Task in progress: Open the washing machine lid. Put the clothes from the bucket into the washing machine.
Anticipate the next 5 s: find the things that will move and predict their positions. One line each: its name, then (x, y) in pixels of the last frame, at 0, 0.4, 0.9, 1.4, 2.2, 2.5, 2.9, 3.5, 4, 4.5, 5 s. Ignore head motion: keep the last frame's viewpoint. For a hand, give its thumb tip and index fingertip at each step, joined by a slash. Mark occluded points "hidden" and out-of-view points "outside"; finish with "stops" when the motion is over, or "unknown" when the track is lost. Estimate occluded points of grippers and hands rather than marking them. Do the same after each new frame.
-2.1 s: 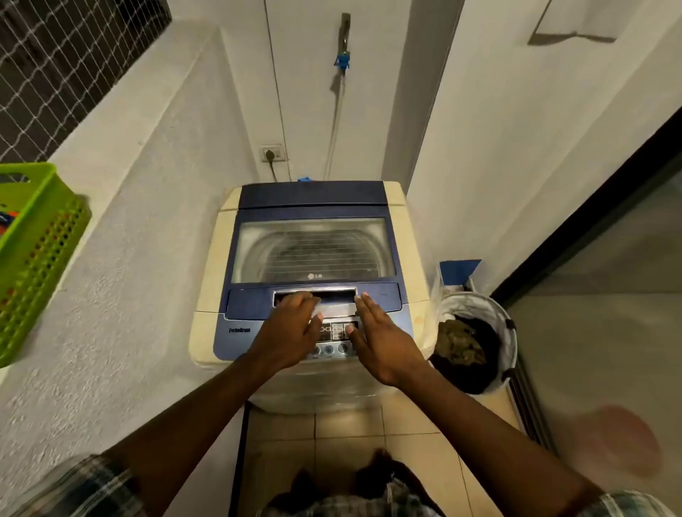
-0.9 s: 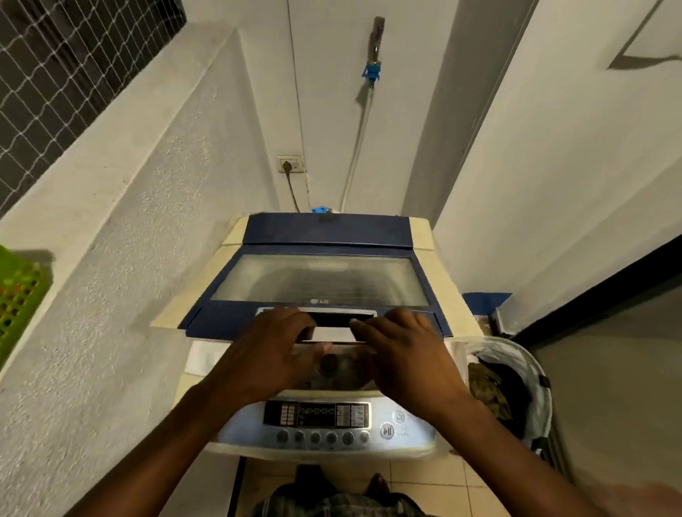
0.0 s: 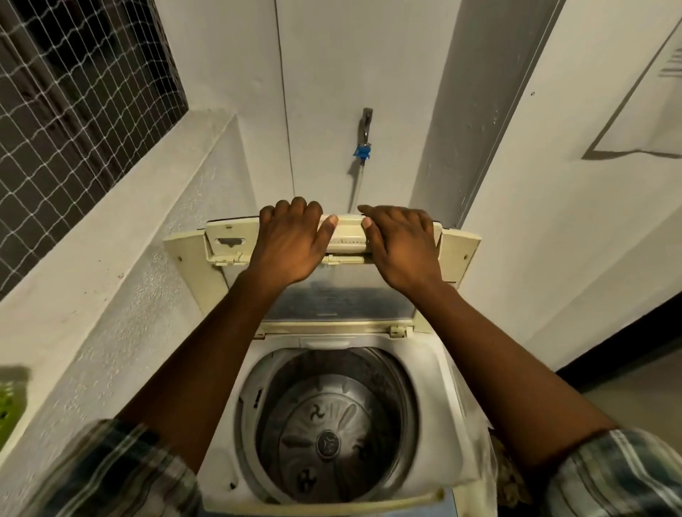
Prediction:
washing machine lid: (328, 272) (329, 272) (350, 287) stops
olive and white clothes bundle: (509, 480) (509, 480) (509, 480) (509, 480) (509, 480) (509, 480) (490, 456) (552, 451) (659, 417) outside (555, 352)
black trousers: (535, 494) (535, 494) (535, 494) (535, 494) (535, 494) (535, 494) (535, 494) (579, 501) (644, 505) outside (591, 511)
left hand: (329, 219)/(313, 220) (335, 224)/(323, 209) (345, 300)/(347, 265) (426, 402)/(420, 372) (531, 456)/(516, 446) (491, 460)/(471, 442) (490, 455)/(476, 454) (552, 460)/(544, 450) (638, 425)/(615, 402) (673, 399)/(627, 337) (482, 371)/(420, 303)
right hand: (371, 220)/(366, 210) (370, 219)/(368, 203) (389, 312)/(397, 274) (481, 412)/(484, 379) (557, 451)/(557, 440) (524, 458)/(535, 452) (500, 458)/(514, 462) (570, 465)/(557, 459) (660, 430)/(635, 411) outside/(654, 318) (471, 293)/(457, 253)

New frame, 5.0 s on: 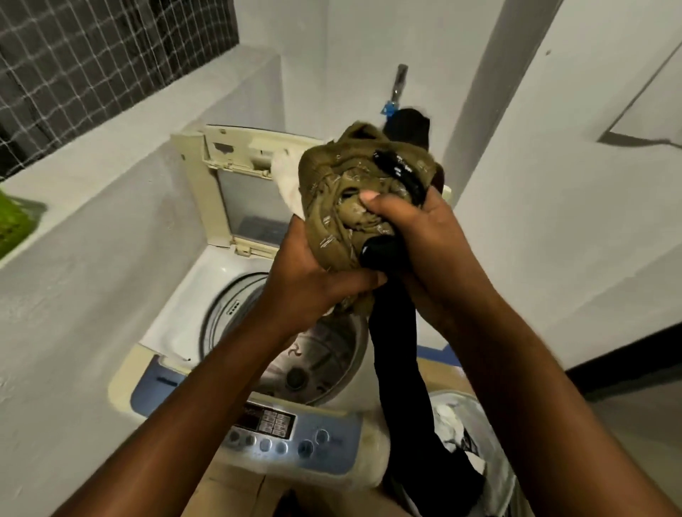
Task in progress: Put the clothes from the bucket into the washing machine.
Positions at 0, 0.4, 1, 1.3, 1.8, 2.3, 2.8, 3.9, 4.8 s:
olive and white clothes bundle: (357, 203) (261, 273) (282, 335) (262, 356) (262, 356) (262, 356) hidden hidden hidden
black trousers: (410, 394) (369, 389) (390, 403) (392, 386) (396, 370) (335, 297) (322, 329) (294, 319) (291, 350)
left hand: (373, 277)/(342, 213) (285, 310)/(278, 299) (292, 350)/(267, 333) (321, 364)/(313, 343) (385, 369)/(385, 344) (300, 267)/(291, 250) (274, 297)/(279, 296) (258, 299)/(246, 281) (282, 333)/(272, 291)
right hand: (365, 193)/(376, 168) (314, 301)/(315, 287) (406, 441)/(405, 424) (429, 403)/(427, 394) (373, 289)/(380, 290) (382, 424)/(397, 359) (352, 294)/(349, 278) (316, 334)/(328, 272) (302, 313)/(299, 291)

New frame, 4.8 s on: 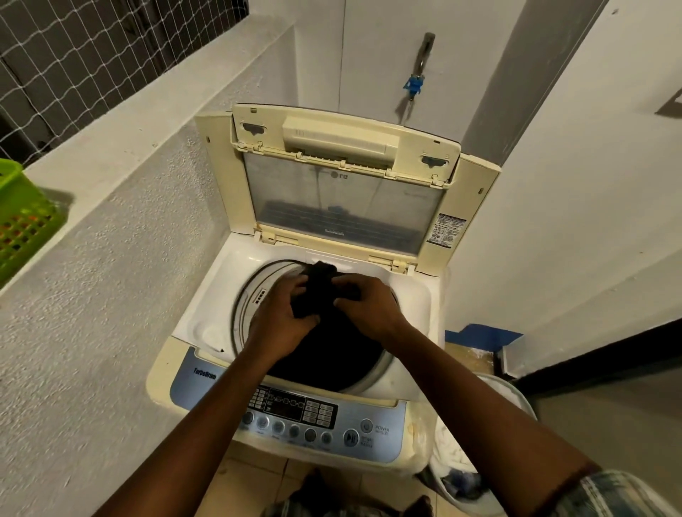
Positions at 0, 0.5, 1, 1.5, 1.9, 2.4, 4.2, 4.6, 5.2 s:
black trousers: (323, 336) (339, 358) stops
white and patterned clothes bundle: (453, 453) (453, 453) (453, 453) (453, 453) (456, 442) (467, 447) outside hidden hidden
long black garment: hidden hidden hidden hidden hidden hidden (562, 469) (516, 296) (446, 222)
left hand: (320, 319)/(306, 277) (391, 338)/(388, 312) (526, 407)/(524, 390) (484, 432)/(473, 419) (453, 425)/(435, 411) (478, 434)/(465, 435) outside unknown
right hand: (339, 299)/(334, 276) (447, 347)/(442, 332) (566, 412)/(561, 401) (500, 436)/(501, 430) (474, 438)/(487, 456) (480, 437)/(475, 442) outside unknown

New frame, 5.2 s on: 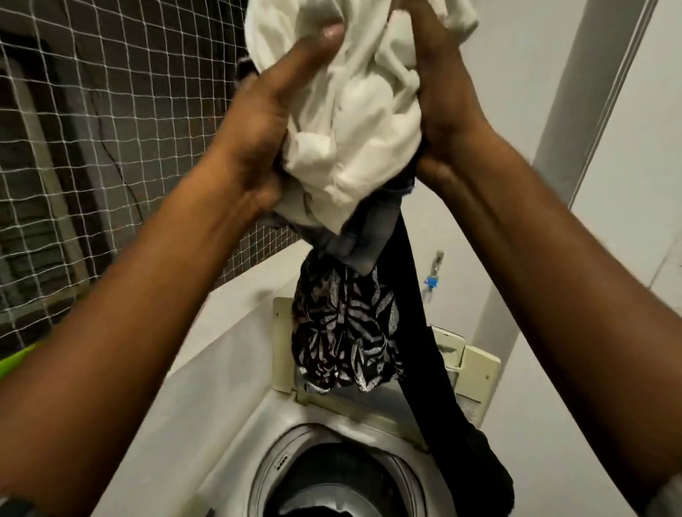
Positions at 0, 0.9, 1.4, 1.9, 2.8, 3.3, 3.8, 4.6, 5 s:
white and patterned clothes bundle: (346, 139) (351, 448) outside outside outside outside hidden hidden hidden
long black garment: (442, 405) (455, 479) (453, 488) (471, 496) (438, 451) (404, 439) (355, 470) outside outside
left hand: (341, 54)/(349, 65) (340, 487)/(339, 445) (363, 516)/(323, 467) (466, 510)/(448, 463) (394, 391)/(400, 384) (364, 481)/(363, 433) (334, 472)/(337, 456) (359, 496)/(359, 468) (353, 488)/(361, 472)
right hand: (397, 30)/(373, 50) (370, 467)/(377, 428) outside/(393, 514) outside/(495, 495) outside (433, 372)/(423, 363) (384, 424)/(375, 420) outside/(452, 510) (363, 474)/(353, 466)

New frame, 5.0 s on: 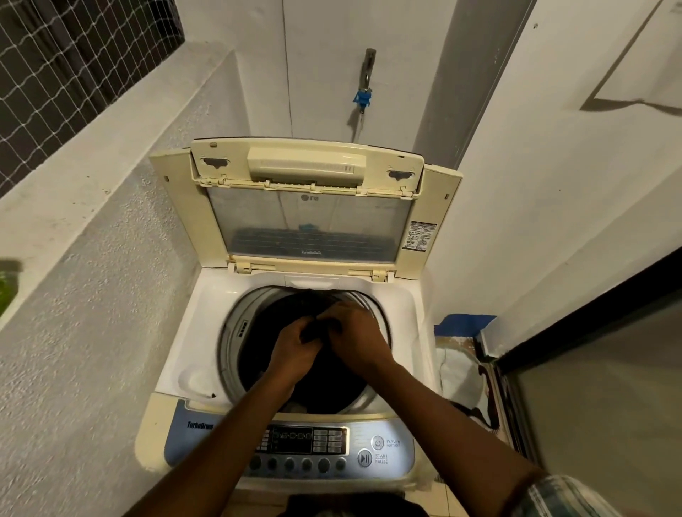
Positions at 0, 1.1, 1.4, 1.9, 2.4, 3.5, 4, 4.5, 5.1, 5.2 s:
long black garment: (320, 357) (268, 355) stops
white, blue and grey clothes bundle: hidden (453, 392) (453, 392) (453, 392) (444, 404) (450, 418) (469, 410) (475, 414) (491, 391) (495, 396)
fabric laundry bucket: (465, 389) (465, 389) (465, 389) (465, 389) (465, 389) (465, 389) (468, 411) (471, 389) (474, 366) (474, 366)
left hand: (321, 335)/(326, 320) (506, 376)/(504, 368) (471, 386)/(469, 381) (450, 396)/(443, 388) (441, 401)/(420, 380) (447, 418)/(436, 422) (468, 408)/(460, 409) (470, 400)/(462, 400) (489, 402)/(472, 399) (494, 406)/(476, 407)
right hand: (329, 323)/(317, 319) (533, 378)/(526, 372) (473, 394)/(468, 386) (462, 418)/(472, 428) (451, 412)/(450, 432) (452, 423)/(449, 428) (473, 406)/(468, 415) (479, 404)/(473, 407) (499, 403)/(492, 402) (501, 411)/(499, 406)

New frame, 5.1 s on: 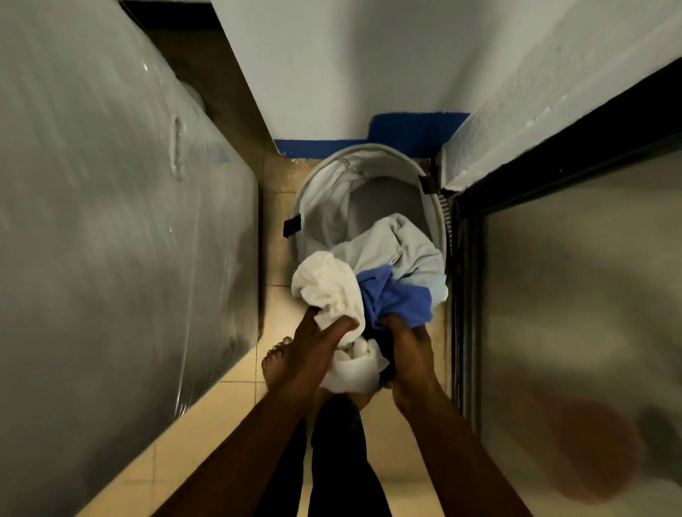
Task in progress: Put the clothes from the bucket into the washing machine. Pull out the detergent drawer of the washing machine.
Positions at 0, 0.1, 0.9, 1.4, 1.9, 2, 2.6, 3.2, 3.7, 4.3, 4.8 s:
white, blue and grey clothes bundle: (371, 293) (367, 311) hidden hidden hidden hidden hidden hidden hidden hidden hidden
left hand: (361, 316)/(344, 300) (356, 334)/(337, 322) unknown
right hand: (385, 314)/(382, 304) (381, 333)/(381, 322) unknown

